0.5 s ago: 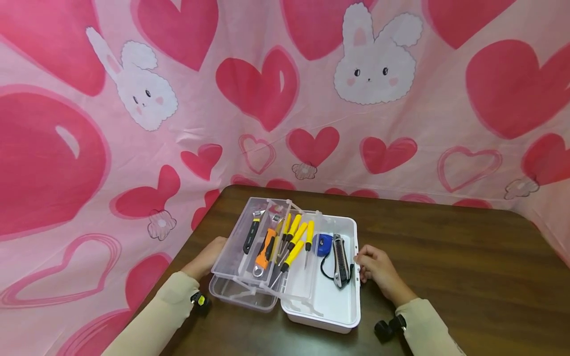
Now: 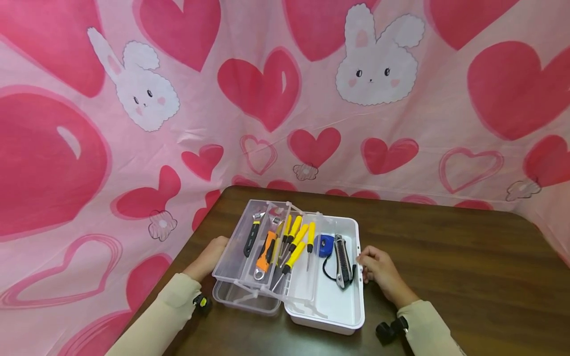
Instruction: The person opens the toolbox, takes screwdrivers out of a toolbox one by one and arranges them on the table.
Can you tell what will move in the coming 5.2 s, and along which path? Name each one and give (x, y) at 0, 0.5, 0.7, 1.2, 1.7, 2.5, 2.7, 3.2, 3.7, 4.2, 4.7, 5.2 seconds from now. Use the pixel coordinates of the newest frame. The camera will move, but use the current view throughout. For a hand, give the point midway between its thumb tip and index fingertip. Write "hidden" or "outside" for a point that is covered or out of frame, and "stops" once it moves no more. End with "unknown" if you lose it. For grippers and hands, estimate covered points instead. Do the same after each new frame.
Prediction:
right hand: (360, 263) (361, 264) (360, 264) (360, 263) (360, 264) (361, 263) (361, 263) (359, 262) (360, 260) (360, 254) (349, 244) (341, 237)

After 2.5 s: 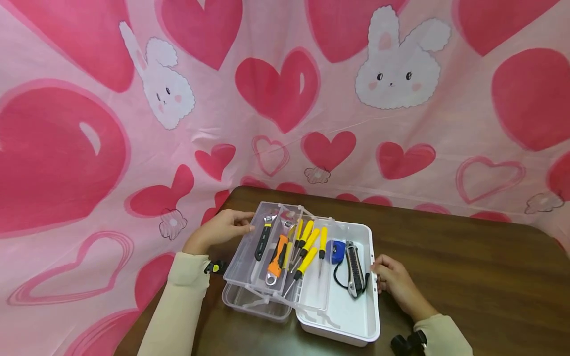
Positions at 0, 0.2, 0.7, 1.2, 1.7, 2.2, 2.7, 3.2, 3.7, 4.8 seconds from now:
right hand: (374, 272) (375, 272) (373, 271) (374, 269) (375, 262) (364, 252) (356, 244) (346, 240) (343, 238) (333, 229)

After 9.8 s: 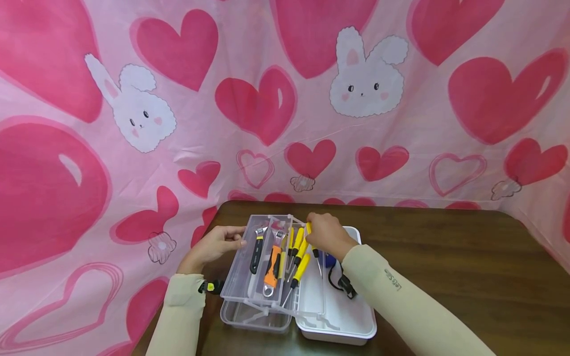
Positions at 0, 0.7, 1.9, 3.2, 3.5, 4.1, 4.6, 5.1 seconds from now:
yellow-handled screwdriver: (314, 249) (313, 248) (324, 241) (346, 238) (352, 238) (358, 239) (363, 241) (370, 241)
right hand: (308, 232) (305, 230) (316, 226) (340, 222) (344, 221) (351, 222) (357, 224) (365, 224)

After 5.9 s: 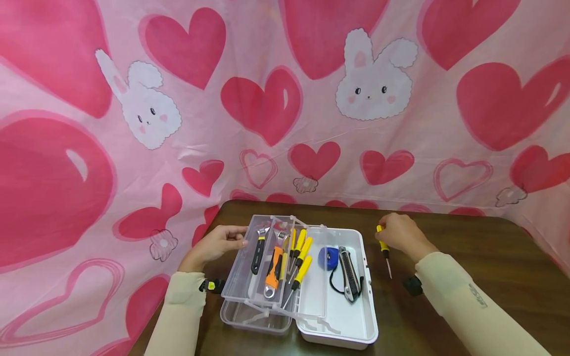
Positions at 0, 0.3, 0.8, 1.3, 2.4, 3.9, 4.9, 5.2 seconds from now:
yellow-handled screwdriver: (385, 251) (387, 252) (397, 256) (405, 260) (414, 264) (414, 270) stops
right hand: (380, 233) (380, 235) (393, 240) (402, 244) (412, 248) (412, 254) stops

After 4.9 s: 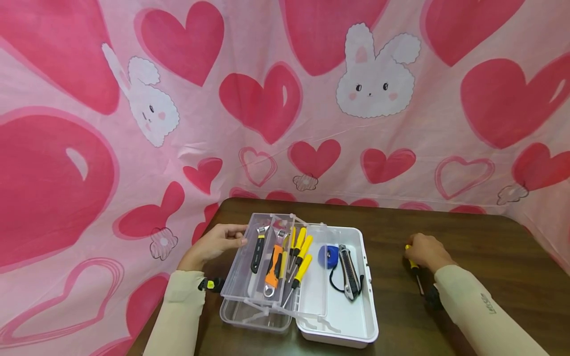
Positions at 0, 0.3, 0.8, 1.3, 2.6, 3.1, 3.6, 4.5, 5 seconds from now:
right hand: (413, 252) (413, 251) (412, 246) (411, 246) (396, 234) (389, 228) (382, 226) (374, 226) (367, 225)

